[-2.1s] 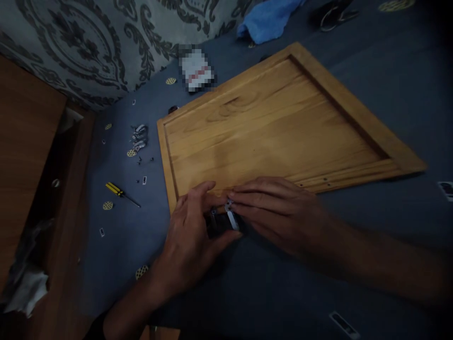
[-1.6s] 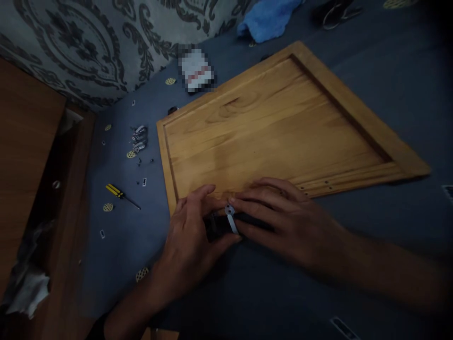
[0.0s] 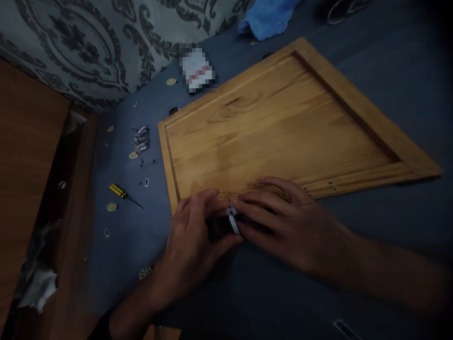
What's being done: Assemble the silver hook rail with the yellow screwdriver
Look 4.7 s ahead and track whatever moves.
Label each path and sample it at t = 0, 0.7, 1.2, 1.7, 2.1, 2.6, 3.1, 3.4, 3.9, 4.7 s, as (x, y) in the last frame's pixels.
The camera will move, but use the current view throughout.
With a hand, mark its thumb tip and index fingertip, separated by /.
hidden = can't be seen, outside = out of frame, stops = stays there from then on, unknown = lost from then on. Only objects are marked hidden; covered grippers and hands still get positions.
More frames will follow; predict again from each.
left hand: (237, 234)/(218, 194) (204, 217)/(191, 188) (242, 236)/(228, 195) (234, 232)/(226, 191) (234, 231)/(224, 192) (233, 233)/(222, 192) (234, 233)/(222, 194) (235, 234)/(221, 194) (235, 234)/(221, 194) (205, 214)/(191, 183)

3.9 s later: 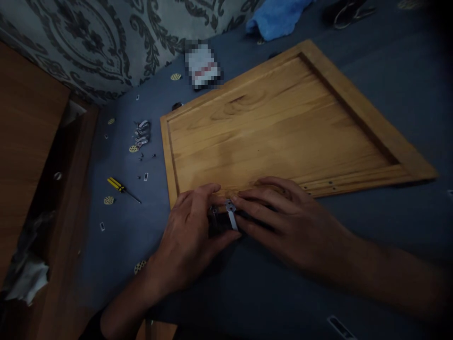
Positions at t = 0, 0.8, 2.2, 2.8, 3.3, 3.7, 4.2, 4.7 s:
left hand: (233, 230)/(222, 189) (206, 208)/(193, 177) (222, 231)/(203, 184) (236, 227)/(230, 189) (236, 229)/(226, 195) (236, 229)/(225, 193) stops

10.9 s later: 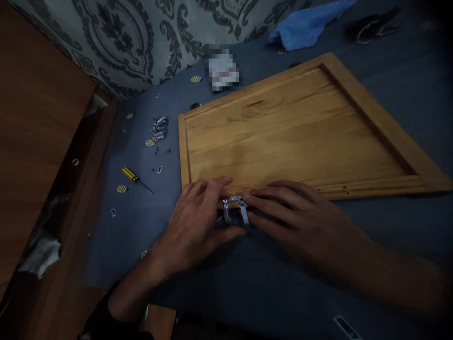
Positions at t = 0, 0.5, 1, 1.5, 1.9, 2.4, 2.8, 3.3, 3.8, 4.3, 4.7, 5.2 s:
left hand: (241, 228)/(233, 183) (230, 214)/(218, 180) (153, 163)/(147, 155) (161, 175)/(157, 166) (163, 174)/(158, 165) (161, 171)/(156, 162) (147, 167)/(150, 166) (179, 174)/(182, 169) (237, 192)/(242, 186) (243, 193)/(248, 184) (245, 196)/(254, 185) (249, 192)/(251, 180)

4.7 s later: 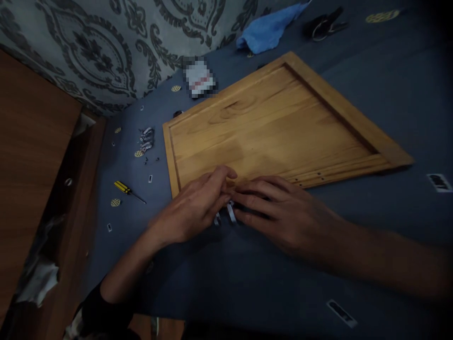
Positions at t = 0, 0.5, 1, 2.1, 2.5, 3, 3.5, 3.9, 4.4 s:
left hand: (229, 195)/(237, 183) (232, 191)/(234, 179) (241, 224)/(232, 184) (240, 223)/(228, 179) (242, 224)/(226, 178) (228, 200)/(227, 176) (229, 197)/(230, 178) (227, 194)/(229, 179) (237, 226)/(231, 184)

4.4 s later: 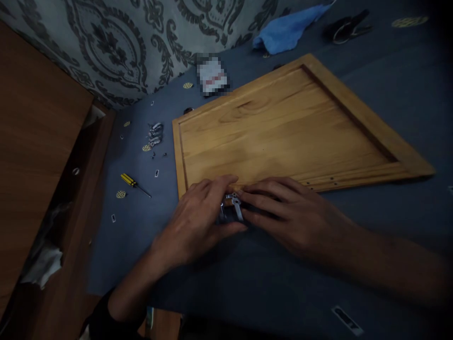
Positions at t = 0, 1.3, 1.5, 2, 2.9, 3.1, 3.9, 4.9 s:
yellow screwdriver: (134, 183) (134, 183) (134, 183) (134, 183) (134, 183) (134, 183) (134, 188) (144, 206)
left hand: (243, 225)/(240, 183) (244, 224)/(236, 185) (241, 225)/(234, 184) (223, 215)/(213, 178) (185, 215)/(179, 199) (143, 203)/(144, 196) (129, 171)/(126, 172) (232, 227)/(225, 181)

